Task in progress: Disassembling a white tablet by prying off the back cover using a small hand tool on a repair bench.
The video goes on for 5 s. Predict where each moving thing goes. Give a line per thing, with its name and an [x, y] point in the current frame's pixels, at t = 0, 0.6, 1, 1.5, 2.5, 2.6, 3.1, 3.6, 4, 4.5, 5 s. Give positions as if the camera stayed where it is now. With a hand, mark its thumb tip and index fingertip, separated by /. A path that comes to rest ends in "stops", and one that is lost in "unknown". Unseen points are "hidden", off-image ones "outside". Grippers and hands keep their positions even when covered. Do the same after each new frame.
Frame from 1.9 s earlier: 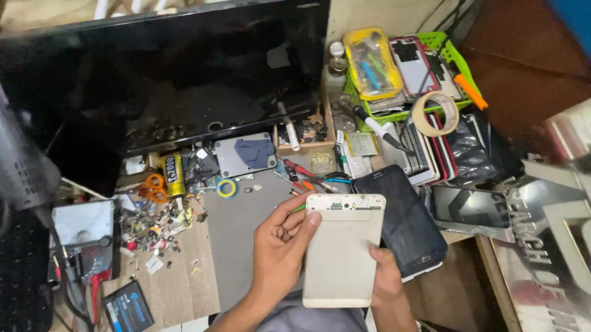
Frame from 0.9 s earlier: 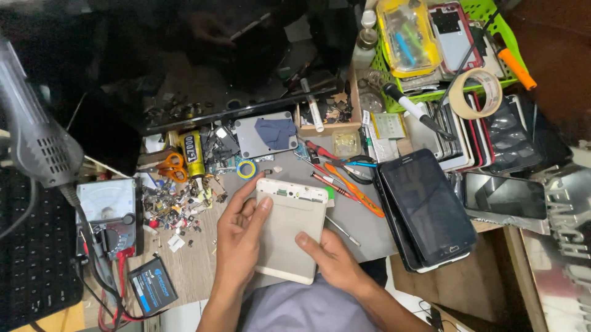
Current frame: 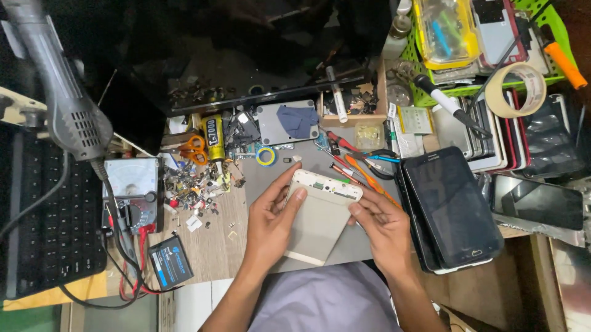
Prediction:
white tablet: [319, 217] [321, 219] [322, 223] [329, 226] [342, 237] [343, 238] [336, 209] [308, 209] [312, 214] [316, 210] [295, 206]
left hand: [304, 191]/[299, 164] [302, 194]/[298, 167] [305, 197]/[299, 170] [304, 207]/[303, 172] [323, 218]/[330, 183] [330, 222]/[334, 185] [325, 213]/[312, 173] [306, 209]/[297, 177] [306, 206]/[286, 168] [314, 206]/[312, 170] [300, 193]/[268, 149]
right hand: [352, 206]/[353, 186] [354, 205]/[356, 182] [358, 201]/[359, 180] [365, 197]/[366, 177] [361, 190]/[361, 164] [359, 191]/[359, 166] [373, 204]/[375, 186] [334, 239]/[340, 222] [322, 238]/[332, 215] [324, 231]/[334, 198] [321, 225]/[308, 213]

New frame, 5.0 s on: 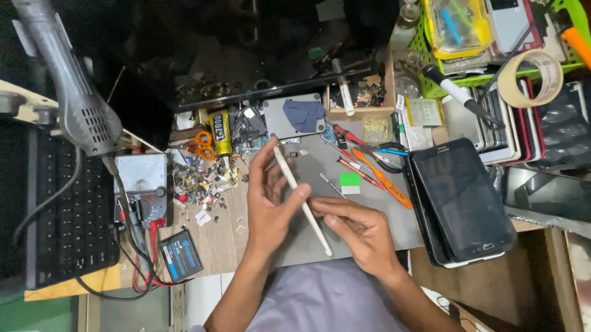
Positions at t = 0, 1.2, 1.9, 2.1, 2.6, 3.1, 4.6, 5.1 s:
white tablet: [302, 199] [300, 171] [309, 185] [316, 207] [322, 217] stops
left hand: [306, 186]/[274, 142] [265, 162]/[222, 142] [267, 189]/[265, 156] [272, 192]/[282, 161] [285, 197]/[294, 165] [284, 196]/[295, 167] [294, 189]/[287, 155] [292, 188]/[282, 153]
right hand: [328, 218]/[315, 206] [348, 216]/[352, 188] [358, 217]/[357, 196] [355, 234]/[354, 215] [348, 236]/[349, 220] [348, 241]/[351, 227] [339, 227]/[319, 198] [334, 227]/[311, 201]

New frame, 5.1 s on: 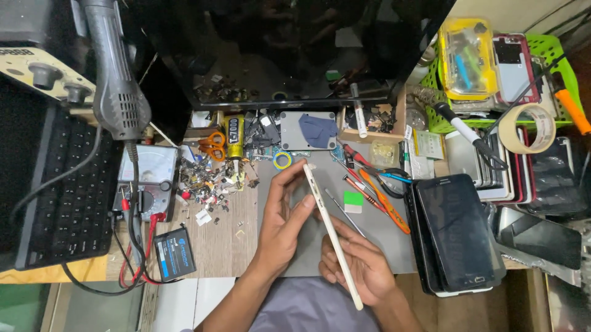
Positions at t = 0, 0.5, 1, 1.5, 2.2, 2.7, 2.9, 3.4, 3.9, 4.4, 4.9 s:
white tablet: [332, 234] [338, 235] [337, 232] [322, 206] [316, 202] [297, 195] [307, 193] [317, 202] [303, 193] stops
left hand: [310, 198]/[303, 164] [318, 203]/[308, 168] [318, 205]/[306, 167] [317, 184]/[289, 148] [283, 165]/[309, 181] [285, 176]/[328, 193] [297, 182]/[348, 204] [307, 193]/[259, 148] [284, 173]/[268, 151] [300, 184]/[247, 148] [319, 198]/[263, 151]
right hand: [339, 242]/[318, 214] [337, 239]/[319, 222] [337, 240]/[316, 220] [339, 231]/[316, 217] [352, 231]/[332, 199] [330, 226]/[330, 199] [344, 219]/[348, 200] [328, 243]/[333, 206] [359, 237]/[351, 220] [358, 237]/[346, 220] [352, 246]/[344, 224]

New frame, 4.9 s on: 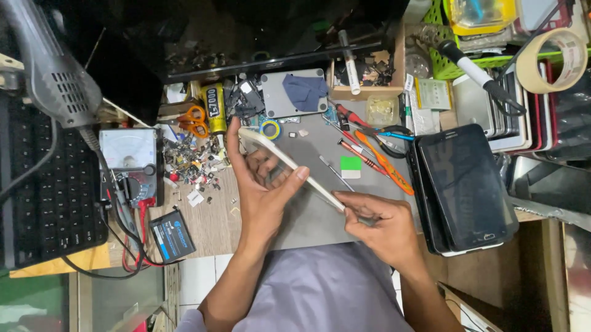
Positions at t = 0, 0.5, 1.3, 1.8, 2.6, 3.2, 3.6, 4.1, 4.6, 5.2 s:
green and white pry card: [351, 167] [351, 167] [351, 167] [351, 167] [352, 166] [363, 211] [355, 211] [353, 213] [354, 213] [357, 213]
left hand: [303, 170]/[237, 123] [306, 171]/[238, 122] [308, 169]/[244, 117] [319, 173]/[255, 116] [294, 169]/[231, 123] [287, 161]/[225, 126] [286, 160]/[223, 127] [299, 165]/[226, 132] [306, 171]/[228, 137] [312, 175]/[231, 143]
right hand: [347, 215]/[337, 193] [346, 218]/[338, 196] [344, 218]/[336, 198] [348, 218]/[338, 201] [355, 177]/[355, 157] [356, 211]/[353, 204] [351, 212]/[347, 201] [344, 208]/[344, 202] [349, 215]/[350, 202] [351, 211]/[352, 206]

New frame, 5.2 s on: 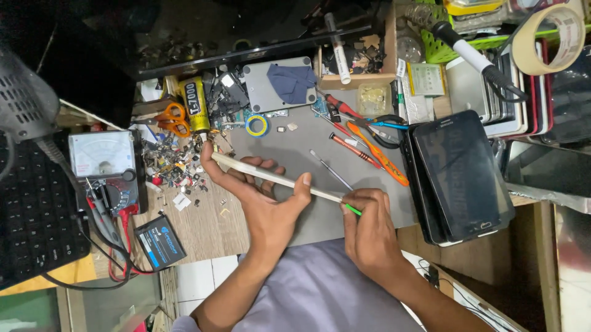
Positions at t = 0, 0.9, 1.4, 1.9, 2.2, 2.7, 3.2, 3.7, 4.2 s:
green and white pry card: [353, 209] [347, 207] [349, 206] [346, 209] [345, 211] [342, 204] [337, 208] [334, 209] [331, 205]
left hand: [304, 174]/[214, 144] [307, 175]/[213, 149] [306, 177]/[214, 150] [307, 177]/[212, 158] [306, 178]/[209, 162] [303, 178]/[212, 156] [302, 177]/[207, 163] [303, 179]/[209, 162] [308, 179]/[207, 158]
right hand: [346, 207]/[347, 202] [341, 208]/[347, 200] [343, 205]/[347, 204] [344, 204]/[346, 195] [344, 203]/[345, 195] [339, 204]/[340, 201] [336, 200]/[337, 192] [333, 200]/[335, 194] [331, 200]/[330, 192]

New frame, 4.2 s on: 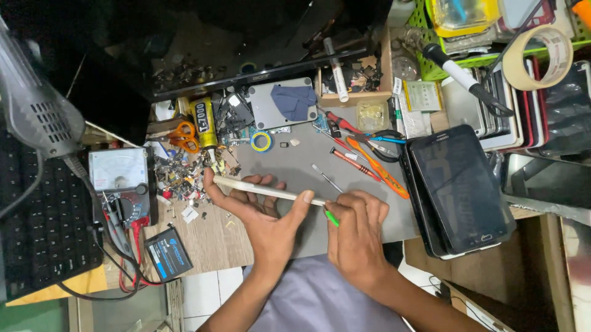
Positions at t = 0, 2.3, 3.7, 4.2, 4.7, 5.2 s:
white tablet: [270, 191] [275, 184] [283, 178] [282, 174] [280, 173] [284, 179]
green and white pry card: [331, 217] [341, 171] stops
left hand: [307, 191]/[213, 171] [301, 194]/[210, 147] [314, 202]/[239, 134] [312, 207]/[244, 130] [318, 217]/[246, 130] [321, 216]/[260, 138]
right hand: [331, 212]/[329, 204] outside [334, 221]/[311, 196] [328, 209]/[308, 182] [322, 213]/[297, 166] [320, 214]/[294, 163]

